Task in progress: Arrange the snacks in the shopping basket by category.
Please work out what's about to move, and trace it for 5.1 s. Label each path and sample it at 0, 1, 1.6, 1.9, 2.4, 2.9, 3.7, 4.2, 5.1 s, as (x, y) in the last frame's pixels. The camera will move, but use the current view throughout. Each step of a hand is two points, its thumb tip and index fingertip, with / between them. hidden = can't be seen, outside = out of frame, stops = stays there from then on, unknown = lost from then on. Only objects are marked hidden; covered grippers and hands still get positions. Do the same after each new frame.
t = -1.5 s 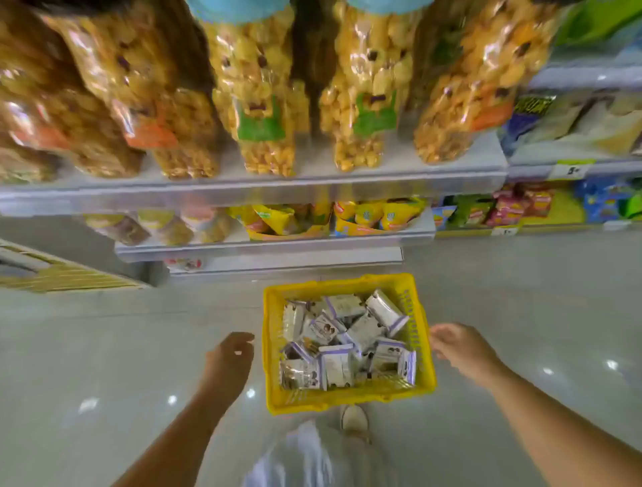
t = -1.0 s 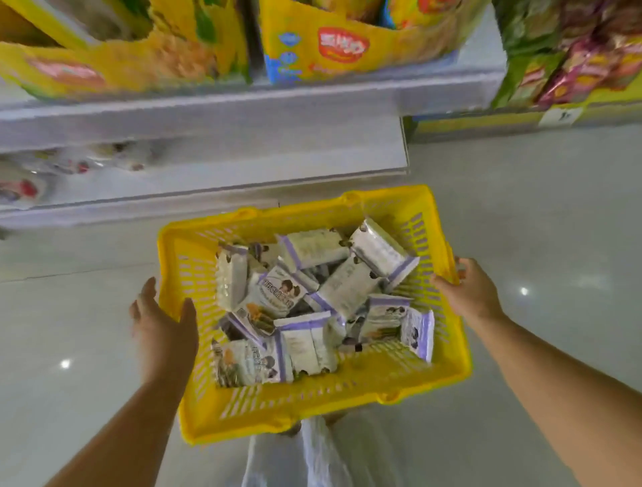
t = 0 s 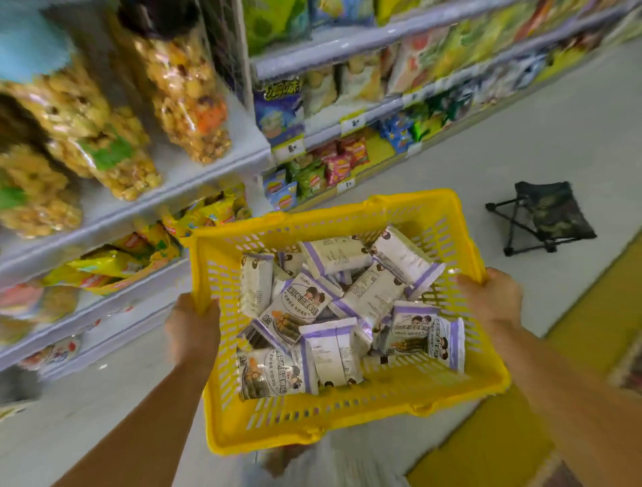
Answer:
yellow shopping basket: (346, 319) outside outside outside outside outside outside (631, 186) (632, 184)
left hand: (213, 297)/(202, 303) (570, 82)/(553, 87) outside outside outside outside outside (610, 151)/(604, 151) (609, 183)/(612, 182)
right hand: (464, 278)/(469, 292) outside outside outside outside outside outside outside (637, 221)/outside

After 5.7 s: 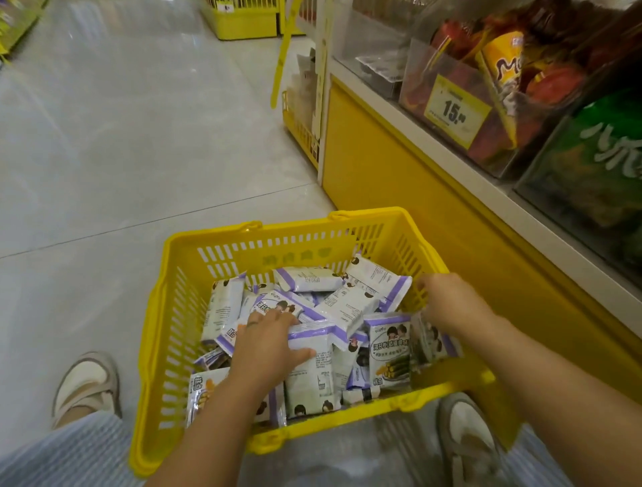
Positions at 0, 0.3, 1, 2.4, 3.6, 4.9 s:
white and purple snack packet: (271, 309) (271, 309) (271, 309) (294, 259) (287, 265) (287, 265)
white and purple snack packet: (233, 400) (233, 400) (233, 400) (233, 400) (241, 293) (238, 246)
white and purple snack packet: (311, 372) (311, 372) (311, 372) (311, 372) (334, 285) (373, 248)
white and purple snack packet: (435, 336) (433, 314) (388, 362) (370, 363) stops
white and purple snack packet: (346, 307) (346, 307) (346, 307) (326, 318) (316, 308) (316, 308)
left hand: (317, 345)/(297, 313) (313, 347)/(299, 316) (247, 281)/(229, 253) (272, 297)/(275, 274) (246, 295)/(254, 275) (221, 256)/(226, 230)
right hand: (429, 305)/(418, 288) (420, 283)/(406, 270) (397, 350)/(391, 331) (338, 331)/(330, 293) (335, 270)/(341, 263) (361, 268)/(363, 253)

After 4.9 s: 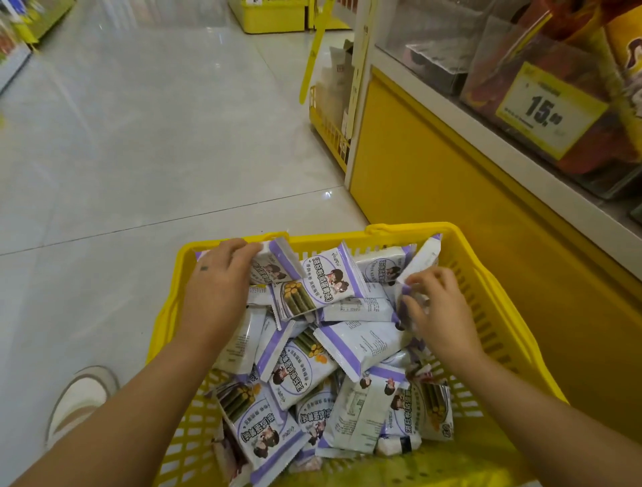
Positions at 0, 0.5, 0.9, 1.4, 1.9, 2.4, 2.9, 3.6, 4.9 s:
white and purple snack packet: (259, 426) (259, 426) (270, 444) (285, 427) (334, 275) (329, 260) (293, 321) stops
white and purple snack packet: (361, 410) (361, 410) (359, 406) (374, 393) (389, 274) (389, 278) (377, 311) stops
white and purple snack packet: (413, 410) (413, 410) (413, 410) (413, 410) (413, 410) (413, 410) (405, 412) (408, 415) (367, 263)
white and purple snack packet: (314, 417) (314, 417) (314, 417) (314, 417) (314, 417) (314, 417) (330, 429) (328, 423) (274, 219)
left hand: (242, 272)/(249, 242) (274, 322)/(282, 312) (245, 470)/(287, 402) (287, 429)/(293, 397) (336, 259)/(344, 214) (364, 308)/(371, 268) (315, 417)/(336, 412) (305, 432)/(332, 428) (253, 201)/(254, 197)
right hand: (402, 293)/(405, 276) (395, 320)/(392, 318) (374, 398)/(369, 377) (384, 391)/(384, 370) (407, 255)/(427, 220) (416, 299)/(423, 300) (423, 418)/(404, 371) (428, 430)/(415, 406) (385, 310)/(374, 258)

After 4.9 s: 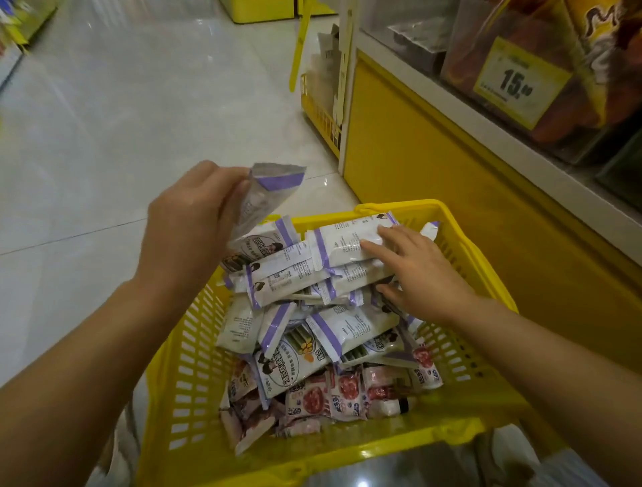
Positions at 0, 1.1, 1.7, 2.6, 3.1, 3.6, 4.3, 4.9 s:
white and purple snack packet: (263, 199) (249, 270) stops
white and purple snack packet: (353, 325) (353, 325) (353, 325) (353, 325) (353, 325) (353, 325) (366, 320) (365, 321)
small pink snack packet: (386, 394) (386, 394) (377, 393) (380, 392) (300, 379) hidden hidden hidden
small pink snack packet: (423, 365) (423, 365) (423, 365) (423, 365) (423, 365) (423, 365) (420, 377) (418, 385)
left hand: (240, 179)/(242, 177) (285, 312)/(289, 269) (308, 386)/(329, 356) (311, 367)/(320, 347) (306, 399)/(314, 351) (286, 365)/(297, 336) (342, 361)/(380, 346) (353, 354)/(386, 343)
right hand: (375, 283)/(362, 234) (386, 321)/(382, 315) (383, 408)/(365, 355) (381, 398)/(365, 397) (298, 368)/(287, 353) (423, 353)/(417, 352) (422, 387)/(410, 368) (423, 399)/(413, 380)

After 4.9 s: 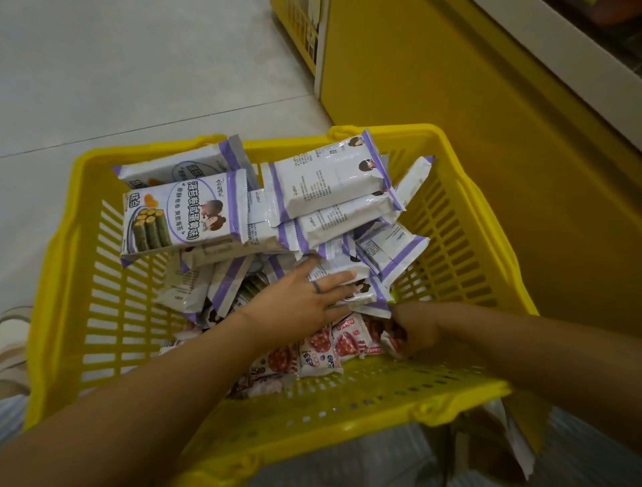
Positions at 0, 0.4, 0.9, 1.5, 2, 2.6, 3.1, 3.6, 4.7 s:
white and purple snack packet: (336, 275) (328, 276) stops
small pink snack packet: (353, 339) (353, 339) (353, 339) (346, 341) (355, 350) (232, 344) (240, 328) (233, 319) (175, 341)
small pink snack packet: (319, 350) (319, 350) (319, 350) (319, 350) (319, 350) (319, 350) (290, 351) (271, 353) (224, 332)
left hand: (322, 310)/(359, 298) (340, 338)/(368, 305) (213, 356)/(231, 332) (266, 335)/(314, 310) (270, 333)/(308, 306) (234, 383)/(244, 346) (234, 374)/(261, 312) (227, 356)/(254, 315) (202, 297)/(223, 284)
right hand: (396, 355)/(386, 335) (400, 328)/(408, 326) (363, 368)/(355, 332) (346, 347)/(351, 336) (356, 347)/(354, 337) (264, 344)/(255, 313) (308, 385)/(300, 356) (295, 365)/(292, 367) (245, 332)/(215, 333)

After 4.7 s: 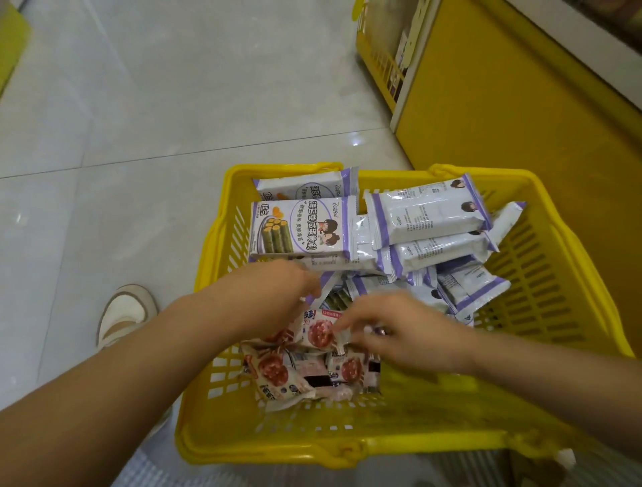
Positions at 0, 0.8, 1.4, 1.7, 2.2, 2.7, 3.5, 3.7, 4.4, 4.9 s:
white and purple snack packet: (504, 224) (504, 224) (504, 224) (504, 224) (504, 224) (504, 224) (504, 224) (492, 228) (561, 197) (428, 149)
white and purple snack packet: (341, 257) (357, 248) (347, 254) (371, 274) (371, 274) (371, 274) (371, 274) (371, 274) (371, 274) hidden
white and purple snack packet: (439, 251) (425, 245) (547, 330) (495, 377) (482, 388) (445, 383) (462, 381) stops
white and purple snack packet: (428, 211) (416, 206) (532, 304) (481, 356) (458, 373) (431, 366) (458, 361) stops
white and purple snack packet: (303, 228) (294, 226) (289, 286) (288, 304) (288, 304) (288, 304) (288, 304) (288, 304) (288, 304) hidden
white and purple snack packet: (396, 291) (396, 291) (396, 291) (396, 291) (396, 291) (396, 291) (396, 291) (411, 287) (421, 273) (293, 185)
left hand: (308, 297)/(323, 289) (358, 276)/(378, 247) (374, 268)/(396, 239) (420, 344)/(427, 348) (437, 338)/(437, 361) (417, 323)/(422, 322) (451, 324)/(460, 305) (437, 290)/(454, 270) (428, 295)/(463, 255) (262, 168)/(223, 126)
right hand: (347, 333)/(321, 330) (447, 248)/(428, 203) (571, 336)/(530, 294) (522, 385)/(487, 340) (485, 388)/(445, 346) (454, 379)/(427, 347) (460, 282)/(475, 283) (467, 231)/(481, 251) (555, 209)/(543, 169) (431, 174)/(429, 113)

